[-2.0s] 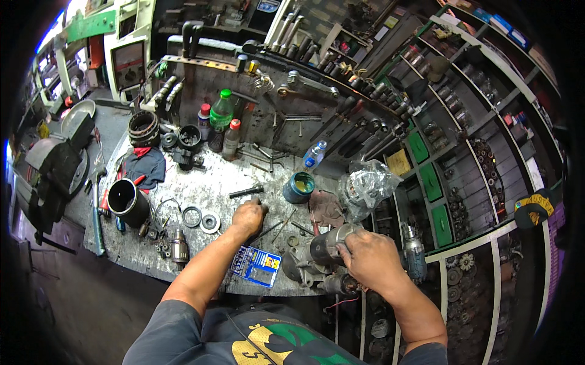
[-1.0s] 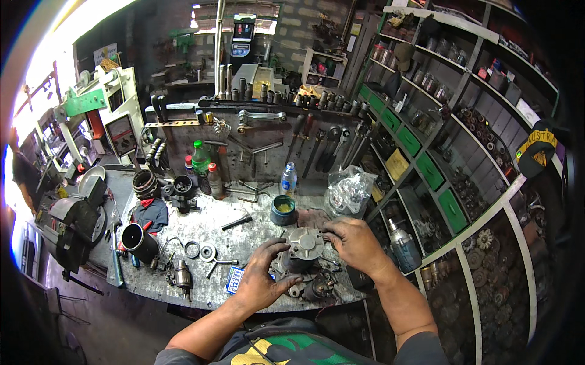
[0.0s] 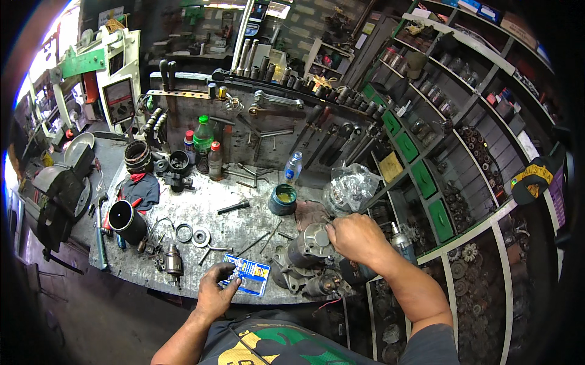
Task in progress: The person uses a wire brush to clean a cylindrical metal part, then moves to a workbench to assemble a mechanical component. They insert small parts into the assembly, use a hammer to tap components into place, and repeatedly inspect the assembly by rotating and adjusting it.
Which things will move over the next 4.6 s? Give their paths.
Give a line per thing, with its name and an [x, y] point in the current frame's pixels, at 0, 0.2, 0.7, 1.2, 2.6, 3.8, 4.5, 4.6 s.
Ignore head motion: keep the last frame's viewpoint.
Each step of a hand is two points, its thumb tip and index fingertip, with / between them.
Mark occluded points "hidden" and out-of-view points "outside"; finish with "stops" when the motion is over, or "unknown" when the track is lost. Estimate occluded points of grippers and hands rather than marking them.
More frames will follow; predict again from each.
Y-shaped three-way socket wrench: hidden hidden hidden hidden [337, 231] [318, 238] [311, 229] [311, 229]
left hand: [239, 282]/[233, 268] [241, 281]/[236, 267] [249, 281]/[244, 268] [306, 252]/[298, 235] [306, 248]/[301, 240] [301, 248]/[298, 241] [303, 248]/[299, 239] [307, 249]/[299, 239]
right hand: [328, 231]/[341, 233] [333, 230]/[344, 229] [331, 231]/[341, 230] [324, 231]/[334, 231] [346, 228]/[361, 216] [314, 237]/[315, 233] [307, 261]/[312, 254] [311, 261]/[316, 252]

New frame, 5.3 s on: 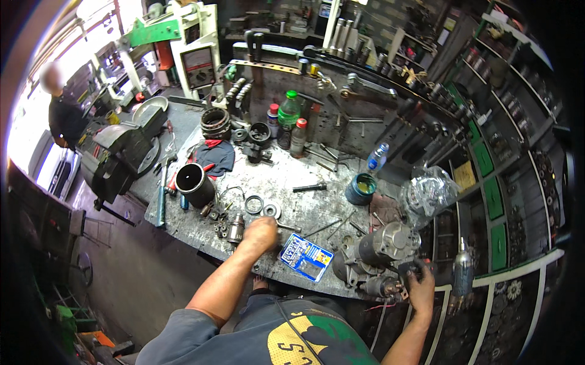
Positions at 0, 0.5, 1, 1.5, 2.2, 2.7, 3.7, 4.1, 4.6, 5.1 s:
grey metal starter motor assembly: [377, 256] [377, 256] [377, 256] [377, 256] [361, 251] [373, 255] [384, 263] stops
left hand: [278, 231]/[274, 225] [277, 226]/[275, 216] [325, 199]/[321, 191] [349, 189]/[347, 180] [330, 264]/[343, 241] [344, 268]/[345, 248] [286, 264]/[281, 250] [260, 275]/[250, 264] [258, 270]/[251, 259] [274, 261]/[272, 251]
right hand: [409, 274]/[414, 262] [408, 266]/[417, 252] [413, 282]/[423, 268] [403, 308]/[414, 298] [365, 281]/[370, 263] [373, 236]/[377, 229] [386, 271]/[391, 264] [384, 247]/[385, 240] [397, 252]/[392, 244] [391, 299]/[395, 294]

